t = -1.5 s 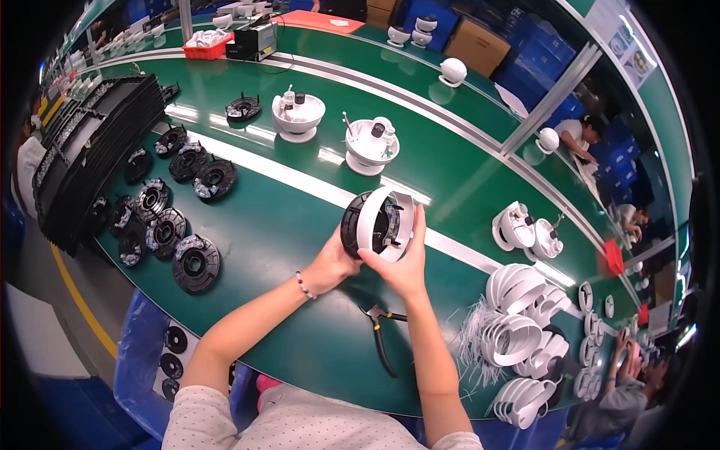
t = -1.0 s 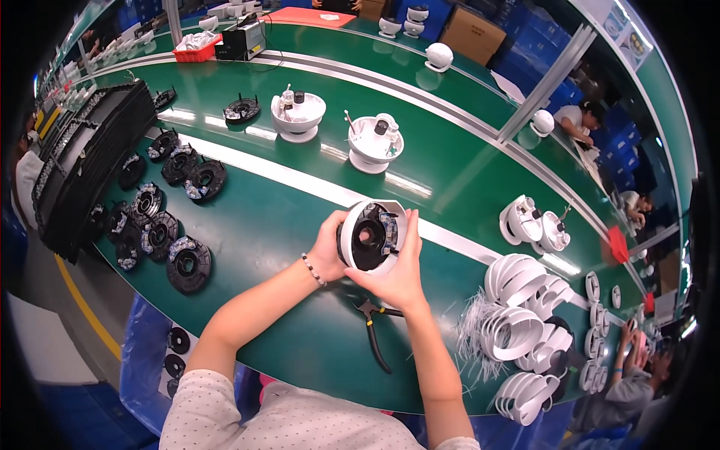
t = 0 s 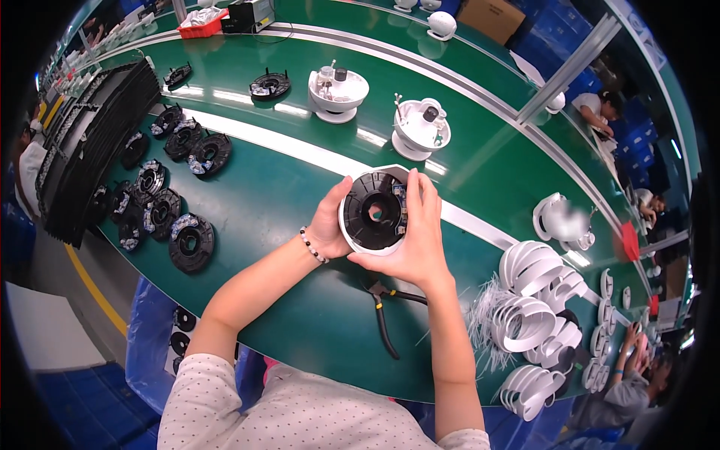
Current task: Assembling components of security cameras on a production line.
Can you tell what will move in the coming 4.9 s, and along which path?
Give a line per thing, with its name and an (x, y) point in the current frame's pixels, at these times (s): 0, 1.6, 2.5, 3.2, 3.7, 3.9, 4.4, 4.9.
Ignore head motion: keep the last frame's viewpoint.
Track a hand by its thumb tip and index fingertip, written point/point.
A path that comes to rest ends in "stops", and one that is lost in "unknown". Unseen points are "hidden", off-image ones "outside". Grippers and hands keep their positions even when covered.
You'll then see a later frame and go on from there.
black and yellow cutting pliers: (384, 304) (512, 149) (496, 154) (492, 115) (508, 164) (501, 180) (499, 184) (504, 179)
black disc with circuit board: (376, 211) (548, 207) stops
white plastic ring: (376, 211) (549, 207) stops
white camera housing with wires: (338, 93) (338, 93) (338, 93) (338, 93) (452, 137) (457, 142) (469, 149) (476, 151)
left hand: (348, 174)/(393, 182) (448, 144)/(439, 144) (473, 144)/(463, 144) (423, 103)/(434, 105) (448, 146)/(445, 145) (455, 151)/(457, 146) (464, 152)/(466, 147) (478, 153)/(474, 150)
right hand: (360, 254)/(419, 171) (534, 163)/(528, 146) (519, 160)/(514, 150) (518, 119)/(508, 100) (528, 185)/(530, 176) (516, 202)/(522, 193) (506, 206)/(513, 194) (512, 200)/(516, 184)

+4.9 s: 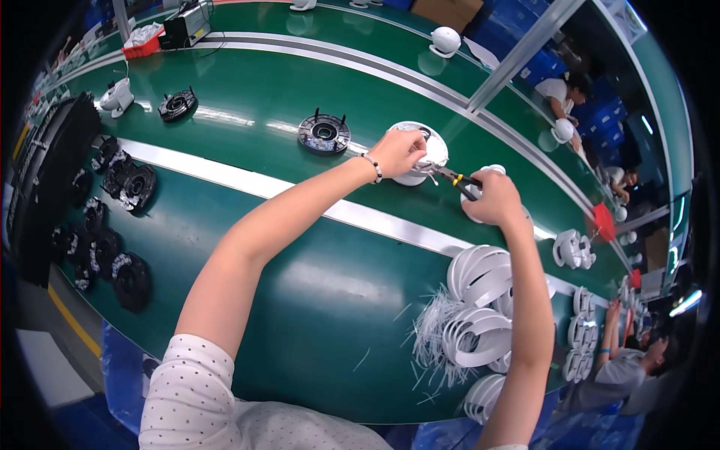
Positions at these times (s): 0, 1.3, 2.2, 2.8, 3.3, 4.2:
black and yellow cutting pliers: (458, 180) (299, 347) (259, 348) stops
black disc with circuit board: (324, 134) (369, 156) (249, 237) (189, 213) (178, 213) (201, 261)
white plastic ring: hidden hidden (510, 314) (249, 257) (212, 213) (223, 255)
white camera housing with wires: (417, 152) (457, 183) stops
left hand: (426, 153)/(422, 150) (362, 147)/(358, 115) (256, 222)/(259, 204) (265, 223)/(266, 205) (260, 231)/(270, 201) (250, 205)/(302, 213)
right hand: (470, 204)/(475, 185) (322, 364)/(313, 331) (525, 315)/(529, 303) (299, 278)/(342, 218) (260, 252)/(320, 191) (273, 277)/(314, 204)

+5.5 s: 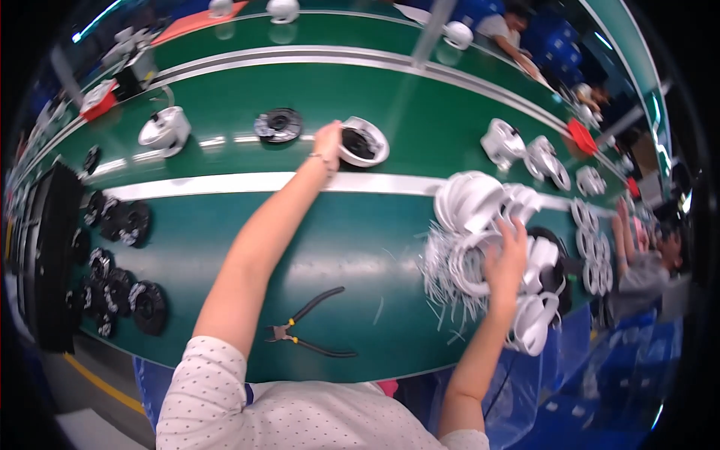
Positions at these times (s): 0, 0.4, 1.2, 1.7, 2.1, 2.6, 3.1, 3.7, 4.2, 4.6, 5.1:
black and yellow cutting pliers: (297, 330) (297, 330) (297, 330) (297, 330) (297, 330) (297, 330) (297, 330) (297, 330) (297, 330) (305, 320) (372, 83)
black disc with circuit board: (360, 142) (339, 148) stops
white plastic ring: (363, 142) (340, 148) stops
black disc with circuit board: (278, 126) (294, 129) (278, 177) (284, 187) (299, 201) (290, 224) (285, 226) (291, 217) (329, 135) (321, 135) (321, 135)
white plastic ring: hidden (512, 239) (325, 222) (335, 214) (295, 199) (277, 217) (270, 225) (282, 217) (328, 135) (321, 135) (321, 135)
left hand: (339, 120)/(345, 125) (285, 116)/(276, 105) (270, 199)/(258, 184) (281, 211)/(268, 188) (301, 228)/(296, 199) (261, 199)/(292, 192) (250, 197)/(296, 195) (282, 199)/(310, 192) (315, 122)/(314, 122) (270, 113)/(277, 102) (311, 103)/(312, 100)
right hand: (494, 248)/(499, 229) (520, 234)/(526, 224) (321, 256)/(345, 188) (339, 250)/(355, 177) (294, 226)/(341, 163) (291, 261)/(316, 171) (285, 266)/(304, 180) (289, 248)/(321, 177) (319, 355)/(295, 297) (344, 311)/(325, 292) (391, 98)/(391, 76)

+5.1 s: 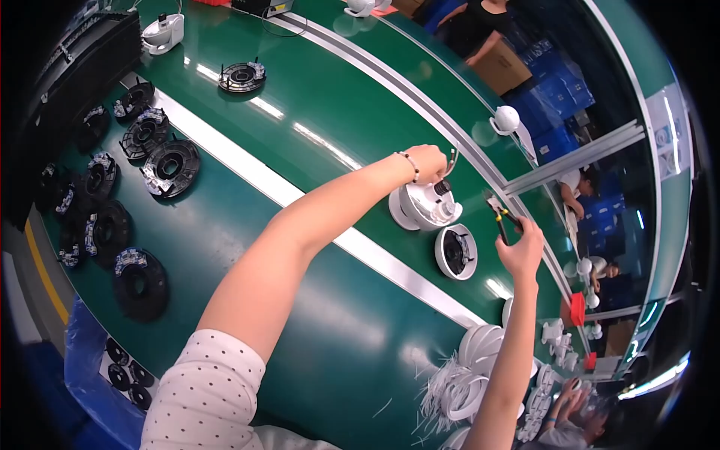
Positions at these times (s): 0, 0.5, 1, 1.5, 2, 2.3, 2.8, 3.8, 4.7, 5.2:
black and yellow cutting pliers: (502, 216) (463, 196) (472, 210) (521, 322) (340, 375) (348, 383) stops
black disc with circuit board: (242, 77) (242, 77) (242, 77) (242, 77) (299, 115) (300, 115) (339, 271) (290, 298) (308, 326) (294, 337)
white plastic ring: hidden hidden hidden hidden hidden hidden (502, 370) (370, 338) (334, 335) (295, 345)
left hand: (432, 180)/(434, 177) (446, 180)/(440, 172) (460, 194)/(453, 187) (423, 315)/(448, 302) (293, 106)/(265, 98) (300, 108)/(292, 100) (321, 240)/(336, 245) (283, 275)/(299, 267) (278, 329)/(314, 289) (268, 265)/(319, 280)
right hand: (505, 238)/(518, 221) (477, 215)/(484, 193) (483, 231)/(490, 213) (502, 333)/(522, 310) (343, 394)/(362, 364) (420, 379)/(438, 369) (489, 363)/(497, 368) (373, 352)/(402, 318) (302, 346)/(373, 284) (277, 357)/(342, 285)

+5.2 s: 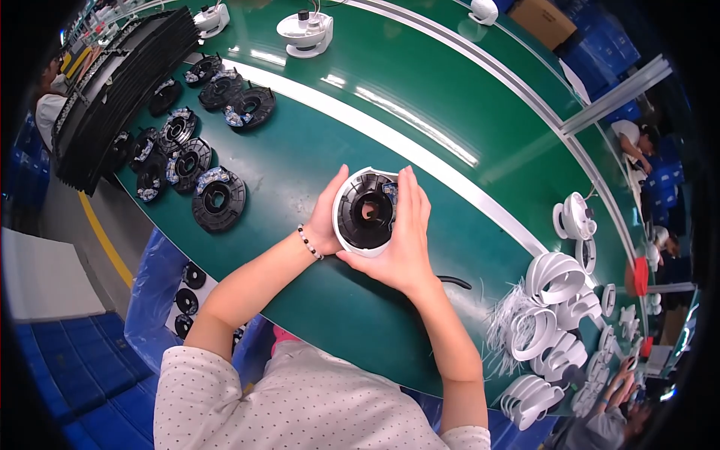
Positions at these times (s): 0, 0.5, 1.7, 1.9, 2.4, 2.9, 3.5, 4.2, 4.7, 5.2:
black disc with circuit board: (367, 210) (373, 228) (508, 172) stops
white plastic ring: (367, 213) (371, 228) (510, 172) stops
black disc with circuit board: (250, 108) (250, 108) (250, 108) (249, 106) (349, 121) (410, 170) (441, 220) (453, 237) (496, 175) (573, 217)
white plastic ring: hidden hidden (551, 336) (549, 321) (460, 230) (497, 218) (467, 233) (464, 242) (504, 178) (573, 217)
white camera housing with wires: (305, 33) (305, 33) (305, 33) (305, 33) (305, 33) (305, 33) (305, 33) (305, 33) (305, 33) (447, 94)
left hand: (343, 164)/(391, 178) (346, 173)/(393, 190) (274, 84)/(293, 67) (245, 102)/(259, 74) (333, 116)/(328, 101) (394, 174)/(389, 157) (398, 160)/(438, 182) (410, 187)/(436, 193) (452, 133)/(463, 139) (455, 114)/(455, 108)
right hand: (349, 253)/(411, 172) (362, 266)/(406, 175) (560, 326)/(563, 326) (567, 314)/(575, 303) (468, 224)/(484, 195) (440, 225)/(497, 180) (387, 234)/(464, 181) (391, 237)/(463, 191) (399, 309)/(445, 250) (450, 319)/(455, 286)

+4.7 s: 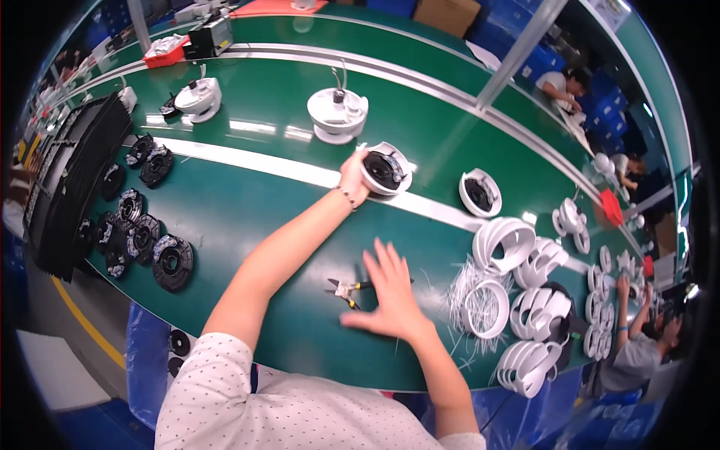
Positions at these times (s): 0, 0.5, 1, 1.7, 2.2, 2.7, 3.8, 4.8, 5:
black and yellow cutting pliers: (354, 294) (379, 291) (443, 193) (449, 197) (461, 206) (427, 267) (375, 284) (409, 242) (388, 121)
black disc with circuit board: (384, 170) (470, 173) stops
white plastic ring: (386, 169) (470, 174) stops
white camera housing with wires: (338, 114) (352, 113) (380, 174) (395, 191) (396, 176) (392, 149) (396, 133) (416, 137) (416, 137)
left hand: (363, 149)/(376, 151) (361, 132)/(363, 126) (360, 203)/(359, 166) (380, 214)/(375, 175) (380, 203)/(373, 165) (387, 182)/(356, 139) (385, 143)/(368, 136) (384, 237)/(374, 237) (390, 235)/(374, 239)
right hand: (350, 318)/(375, 253) (407, 316)/(400, 284) (451, 222)/(471, 193) (457, 222)/(474, 194) (455, 227)/(476, 208) (417, 276)/(438, 258) (382, 293)/(390, 277) (402, 255)/(419, 231) (397, 142)/(407, 113)

